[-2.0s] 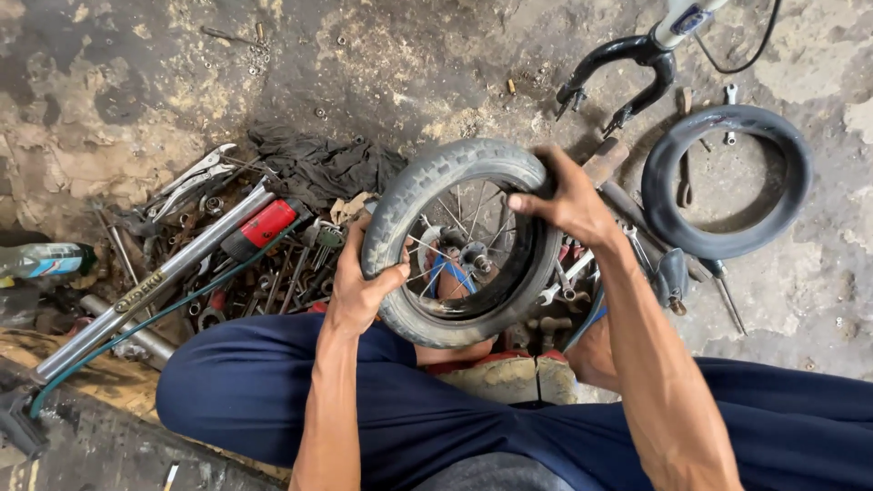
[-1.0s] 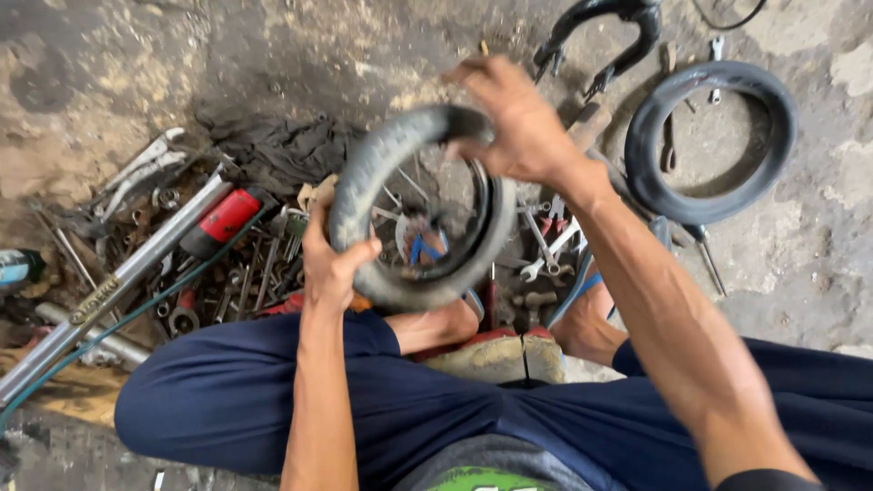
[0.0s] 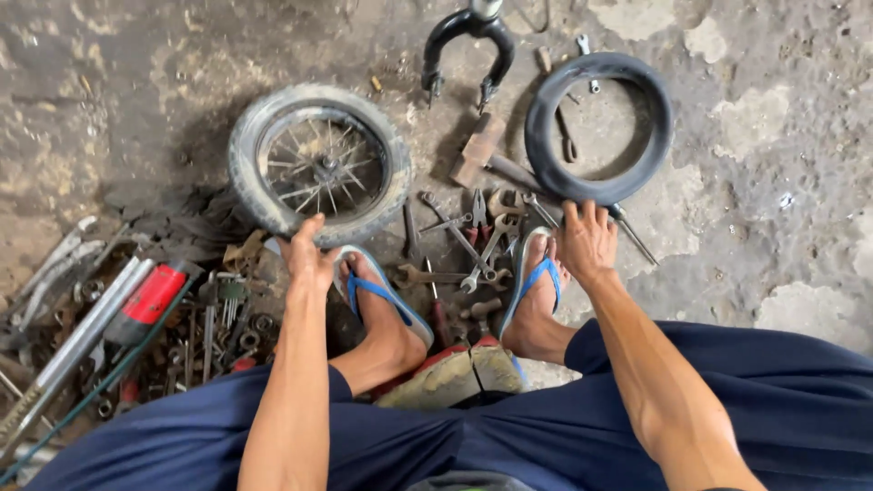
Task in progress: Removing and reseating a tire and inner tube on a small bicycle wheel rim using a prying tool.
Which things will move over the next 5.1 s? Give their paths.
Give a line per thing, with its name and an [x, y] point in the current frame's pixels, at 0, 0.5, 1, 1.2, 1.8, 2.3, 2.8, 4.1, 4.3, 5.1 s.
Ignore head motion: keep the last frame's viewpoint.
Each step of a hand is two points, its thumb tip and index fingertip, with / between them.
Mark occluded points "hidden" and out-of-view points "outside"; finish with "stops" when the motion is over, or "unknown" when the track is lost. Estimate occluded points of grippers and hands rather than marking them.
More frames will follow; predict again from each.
small spoked bicycle wheel with tire: [321, 166] [325, 176] [351, 165] [320, 166] [284, 99] [293, 97] [324, 136] [354, 131] [351, 126] [337, 117]
black rubber inner tube: [599, 130] [639, 150] [650, 209] stops
metal tire prying bar: [558, 109] [558, 109] [577, 107] [564, 108] [490, 154] [415, 202] [340, 177] [334, 165] [329, 184] [295, 172]
left hand: [321, 217]/[286, 223] [327, 233]/[290, 235] [314, 197]/[309, 207] [274, 201]/[275, 212] [247, 131]/[244, 133] [251, 127]/[242, 119] [271, 159]/[261, 135] [303, 136]/[300, 125] [301, 141]/[294, 123] [302, 115]/[304, 92]
right hand: [557, 230]/[570, 219] [625, 225]/[633, 212] [582, 146]/[593, 127] [575, 150]/[582, 135] unknown

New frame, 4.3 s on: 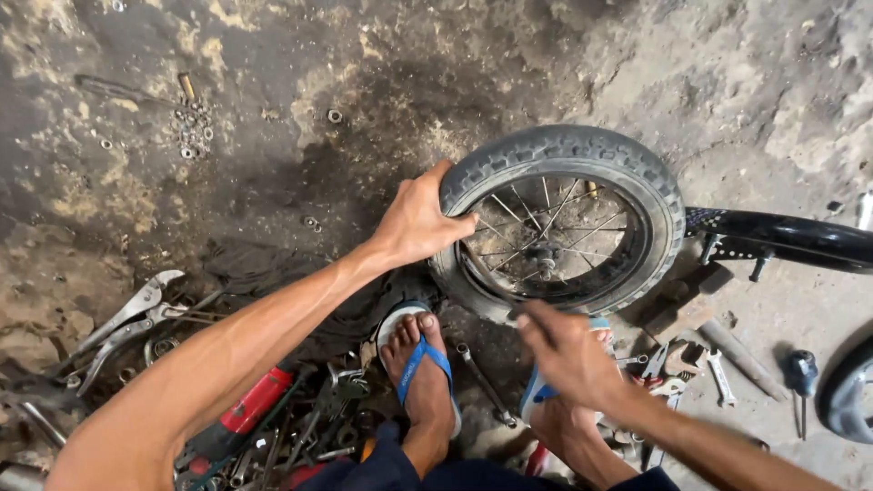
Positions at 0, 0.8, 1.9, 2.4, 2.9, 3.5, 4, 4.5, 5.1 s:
small spoked bicycle wheel with tire: [557, 225] [543, 212] [544, 193] [548, 188] [551, 186] [548, 189] [541, 218] [533, 224] [529, 215]
metal tire prying bar: [496, 291] [468, 278] [518, 250] [516, 238] [508, 242] [496, 249] [445, 281] [424, 280] [406, 271]
left hand: [473, 225]/[465, 191] [487, 193]/[495, 152] [470, 196]/[454, 180] [477, 190]/[468, 168] [472, 191]/[465, 164] [474, 195]/[467, 166] [464, 210]/[460, 173] [464, 211]/[460, 180] [469, 209]/[465, 171]
right hand: [525, 324]/[514, 316] [454, 334]/[449, 338] [546, 266]/[543, 276] [543, 255]/[542, 266] [541, 266]/[529, 268] [512, 280]/[506, 271] [443, 307]/[429, 328] [419, 309]/[402, 328] [363, 301]/[365, 294]

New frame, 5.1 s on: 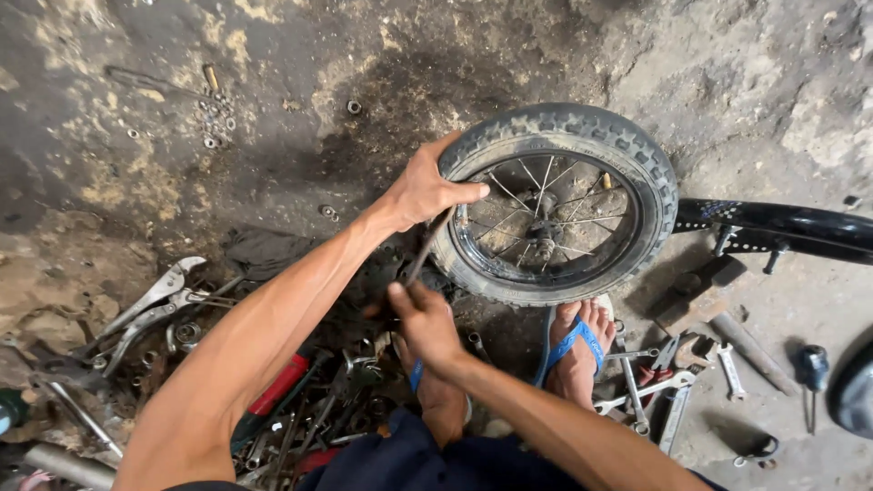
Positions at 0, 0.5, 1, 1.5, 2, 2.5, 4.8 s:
small spoked bicycle wheel with tire: [552, 205] [555, 206] [557, 213] [550, 215] [551, 215] [567, 208] [682, 151]
metal tire prying bar: [421, 256] [523, 265] [527, 281] [527, 272] [519, 279] [544, 286] hidden
blue and white child's bicycle with black fork: [827, 233] [827, 233] [827, 233] [827, 233] [827, 233] [827, 233] outside
left hand: [492, 197]/[489, 158] [488, 213]/[453, 159] [482, 231]/[468, 202] [481, 231]/[467, 203] [479, 228]/[465, 198] [505, 227]/[477, 190] outside
right hand: [380, 284]/[382, 278] [560, 314]/[556, 301] [573, 303]/[564, 294] [573, 288]/[565, 282] [562, 308]/[548, 285] [580, 318]/[570, 299] [872, 175]/outside

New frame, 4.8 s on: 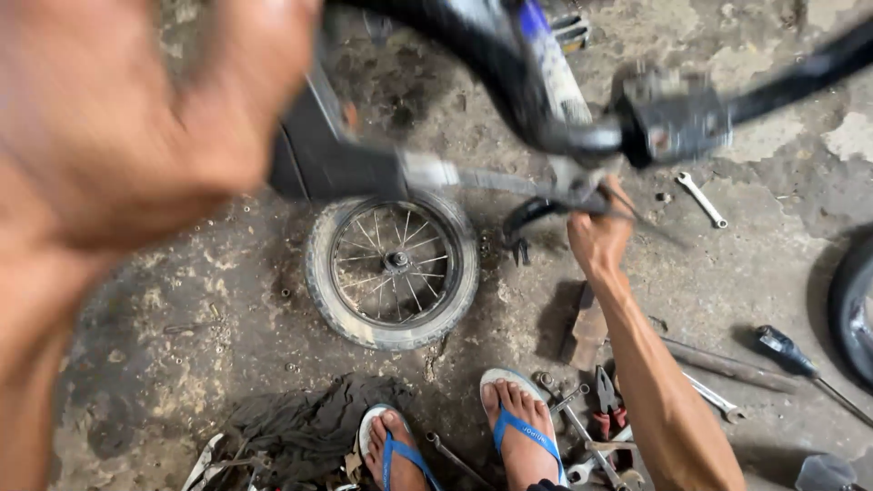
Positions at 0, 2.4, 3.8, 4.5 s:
small spoked bicycle wheel with tire: [391, 263] [391, 263] [463, 243] [435, 261]
black rubber inner tube: [854, 311] [769, 289] [670, 259] [426, 266]
blue and white child's bicycle with black fork: [580, 177] [451, 101] stops
right hand: [582, 198]/[579, 193] [497, 389]/[514, 370] [775, 314]/[762, 297] [543, 294]/[543, 277]

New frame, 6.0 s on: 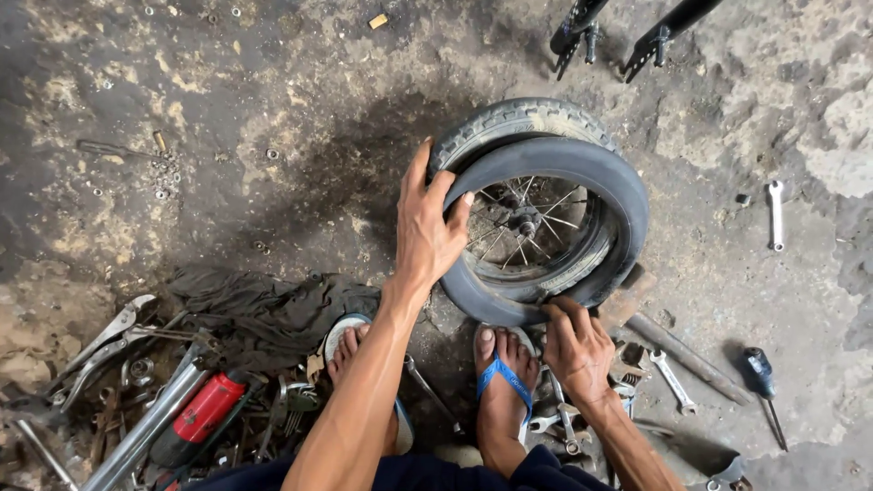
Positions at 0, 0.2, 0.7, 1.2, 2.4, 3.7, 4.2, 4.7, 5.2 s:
small spoked bicycle wheel with tire: [524, 207] [525, 204] [564, 214] [532, 208] [580, 186] [615, 217] [635, 216] [628, 212] [612, 211]
black rubber inner tube: [540, 230] [547, 228] [584, 245] [546, 193] [751, 186] [847, 259] stops
left hand: [466, 197]/[461, 175] [480, 193]/[471, 171] [519, 199]/[505, 195] [465, 155]/[454, 148] [511, 270]/[507, 226] [633, 272]/[587, 216] [663, 327]/[653, 288] [664, 313]/[655, 287] [637, 289]/[627, 279]
right hand: [556, 319]/[549, 304] [553, 320]/[548, 303] [548, 323]/[548, 303] [569, 305]/[559, 295] [820, 298]/[836, 304] [681, 309]/[739, 241] [704, 301]/[760, 230] [690, 303]/[739, 222] [648, 298]/[702, 214]

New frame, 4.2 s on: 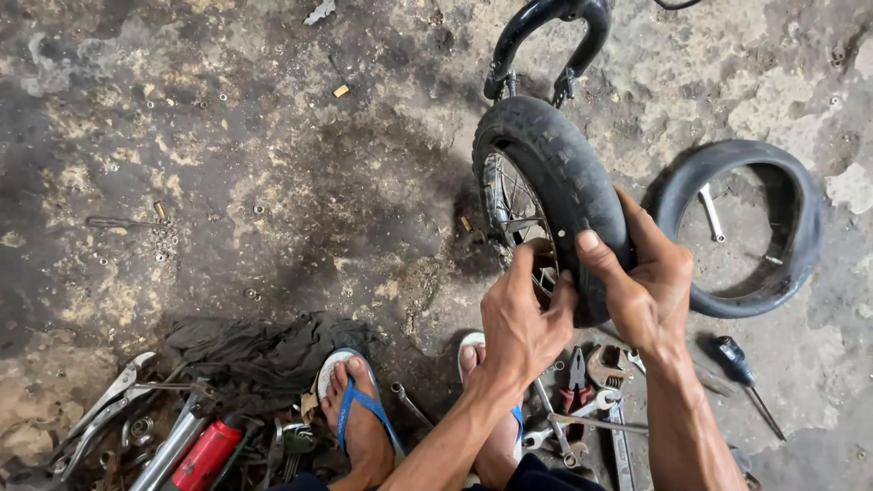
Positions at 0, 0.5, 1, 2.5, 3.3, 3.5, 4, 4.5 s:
small spoked bicycle wheel with tire: [551, 211] [535, 210] [510, 211] [506, 197] [506, 196] [513, 194] [489, 219] [431, 267]
left hand: [566, 278]/[550, 247] [564, 266]/[550, 246] [537, 249]/[528, 243] [545, 278]/[515, 223] [549, 283]/[525, 239] [542, 265]/[502, 205] [466, 220]/[452, 197] [397, 306]/[379, 304]
right hand: [582, 246]/[610, 189] [573, 250]/[595, 186] [540, 250]/[566, 184] [521, 212]/[546, 153] [520, 212]/[548, 153] [534, 204]/[558, 146] [533, 260]/[537, 200] [774, 325]/[767, 293]

